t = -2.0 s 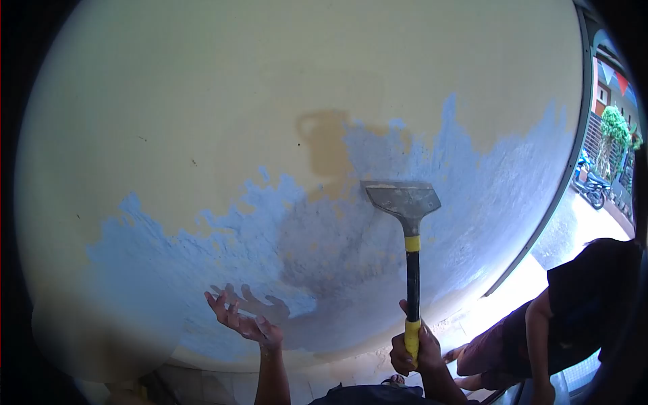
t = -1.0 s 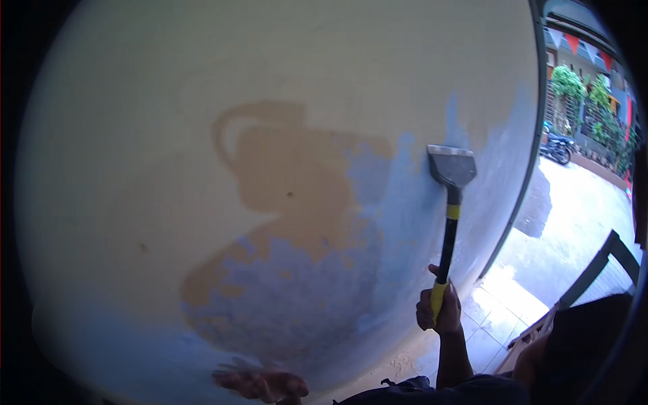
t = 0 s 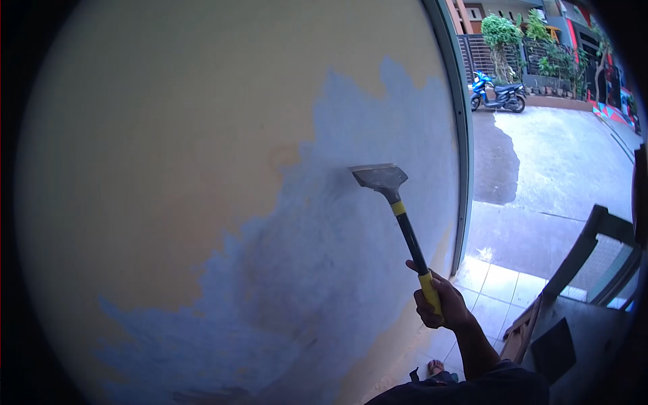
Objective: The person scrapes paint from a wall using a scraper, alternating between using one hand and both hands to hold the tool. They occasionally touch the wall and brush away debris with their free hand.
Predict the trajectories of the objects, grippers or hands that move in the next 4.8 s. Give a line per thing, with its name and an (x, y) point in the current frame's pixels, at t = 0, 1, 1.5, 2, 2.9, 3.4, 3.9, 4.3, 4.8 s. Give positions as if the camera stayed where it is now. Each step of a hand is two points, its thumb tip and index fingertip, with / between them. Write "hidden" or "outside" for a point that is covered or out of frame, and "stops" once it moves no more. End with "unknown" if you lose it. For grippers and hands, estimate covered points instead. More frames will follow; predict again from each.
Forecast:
long scraper with black and yellow handle: (405, 225) (361, 262) (364, 261) (367, 258) (364, 246) (361, 239) (370, 239) (367, 237) (363, 228)
left hand: outside (223, 398)/(190, 388) (221, 398)/(188, 388) (221, 387)/(179, 378) (217, 383)/(175, 374) (221, 388)/(174, 375) (226, 335)/(203, 302) (222, 338)/(195, 305) (224, 334)/(196, 303)
right hand: (437, 275)/(409, 265) (426, 316)/(392, 294) (432, 315)/(405, 291) (438, 307)/(411, 286) (441, 295)/(413, 277) (437, 292)/(409, 275) (446, 286)/(418, 271) (443, 287)/(416, 271) (442, 278)/(414, 264)

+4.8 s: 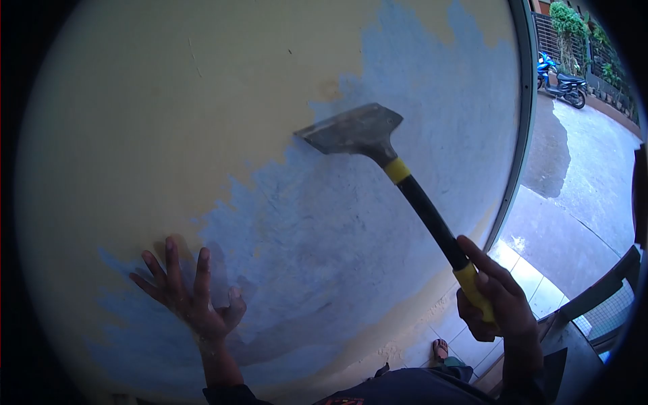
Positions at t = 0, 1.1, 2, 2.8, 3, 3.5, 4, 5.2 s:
long scraper with black and yellow handle: (410, 189) (419, 182) (422, 175) (427, 171) (426, 175) (421, 172) (422, 168) (418, 164)
right hand: (484, 273)/(457, 245) (491, 267)/(465, 236) (499, 256)/(473, 224) (505, 249)/(474, 219) (501, 257)/(470, 224) (497, 253)/(469, 221) (499, 251)/(468, 219) (502, 248)/(470, 218)

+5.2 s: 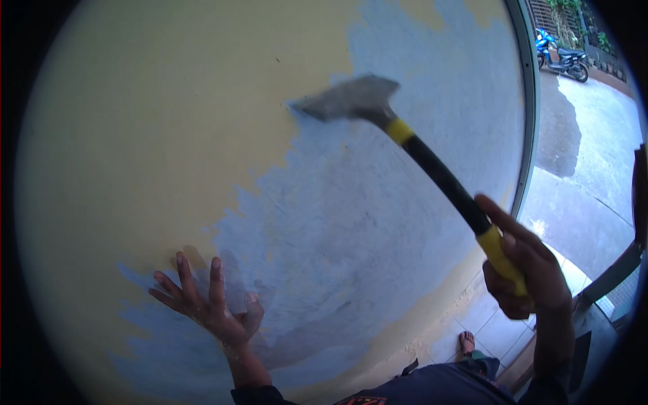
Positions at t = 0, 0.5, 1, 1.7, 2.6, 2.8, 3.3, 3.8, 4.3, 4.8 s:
long scraper with black and yellow handle: (420, 155) (430, 165) (436, 160) (438, 150) stops

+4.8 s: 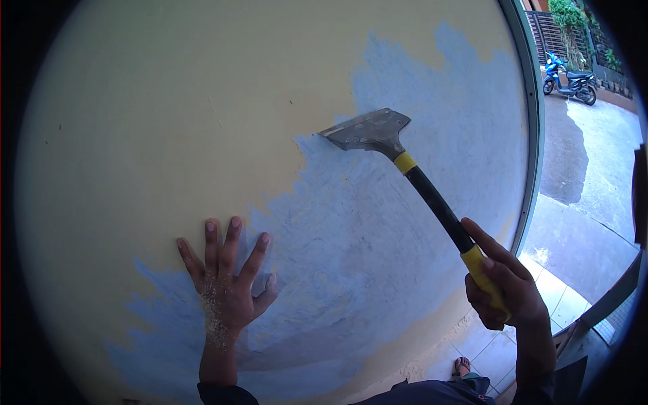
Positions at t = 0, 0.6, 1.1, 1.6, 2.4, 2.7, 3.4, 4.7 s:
long scraper with black and yellow handle: (421, 183) (414, 211) (406, 205) (400, 187) (414, 189) (420, 188) (431, 191) (434, 162)
right hand: (492, 258)/(465, 226) (483, 286)/(460, 250) (476, 278)/(452, 246) (475, 261)/(451, 231) (482, 267)/(462, 236) (481, 261)/(461, 229) (495, 269)/(473, 234) (507, 229)/(482, 206)

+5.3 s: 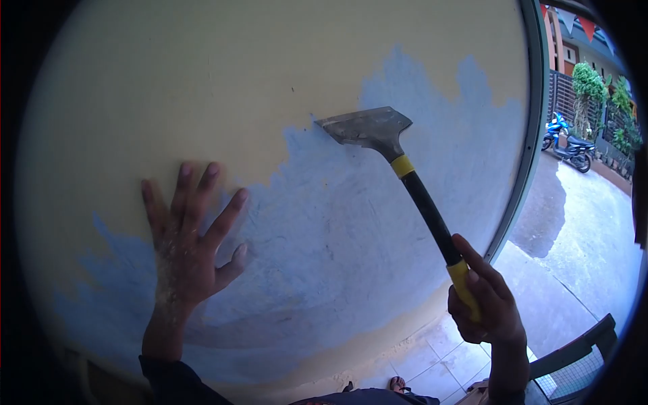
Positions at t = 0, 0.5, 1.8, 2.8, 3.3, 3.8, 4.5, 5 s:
long scraper with black and yellow handle: (414, 188) (397, 202) (426, 211) (445, 188) (450, 176) (450, 169) (458, 158) (461, 139)
left hand: (232, 244)/(238, 194) (266, 222)/(272, 173) (432, 211)/(430, 186) (461, 193)/(442, 172) (468, 175)/(446, 154) (471, 167)/(449, 145) (479, 151)/(458, 134) (480, 138)/(458, 117)
right hand: (475, 276)/(453, 246) (451, 292)/(431, 258) (482, 284)/(453, 255) (509, 257)/(481, 228) (511, 247)/(484, 220) (510, 241)/(483, 211) (522, 232)/(490, 200) (525, 215)/(493, 183)

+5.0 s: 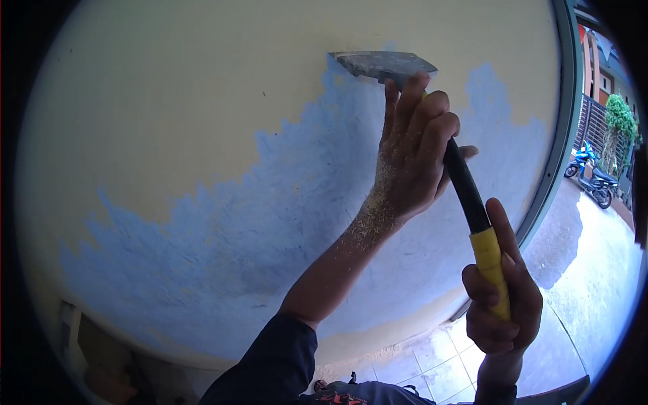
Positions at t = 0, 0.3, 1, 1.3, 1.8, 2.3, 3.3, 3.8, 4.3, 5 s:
long scraper with black and yellow handle: (455, 162) (450, 164) (467, 145) (467, 131) (469, 159) (480, 100) (483, 97) (489, 114) (508, 84) (496, 121)
left hand: (477, 163)/(455, 137) (476, 169)/(454, 139) (490, 137)/(466, 114) (492, 125)/(464, 100) (492, 139)/(465, 117) (492, 75)/(468, 54) (485, 60)/(464, 45) (498, 77)/(472, 61) (484, 26)/(463, 14) (500, 87)/(477, 69)
right hand: (510, 260)/(484, 216) (506, 260)/(480, 221) (525, 237)/(494, 197) (530, 216)/(492, 174) (529, 239)/(496, 198) (553, 182)/(507, 135) (555, 162)/(505, 124) (552, 182)/(509, 139) (567, 121)/(513, 80) (551, 174)/(510, 133)

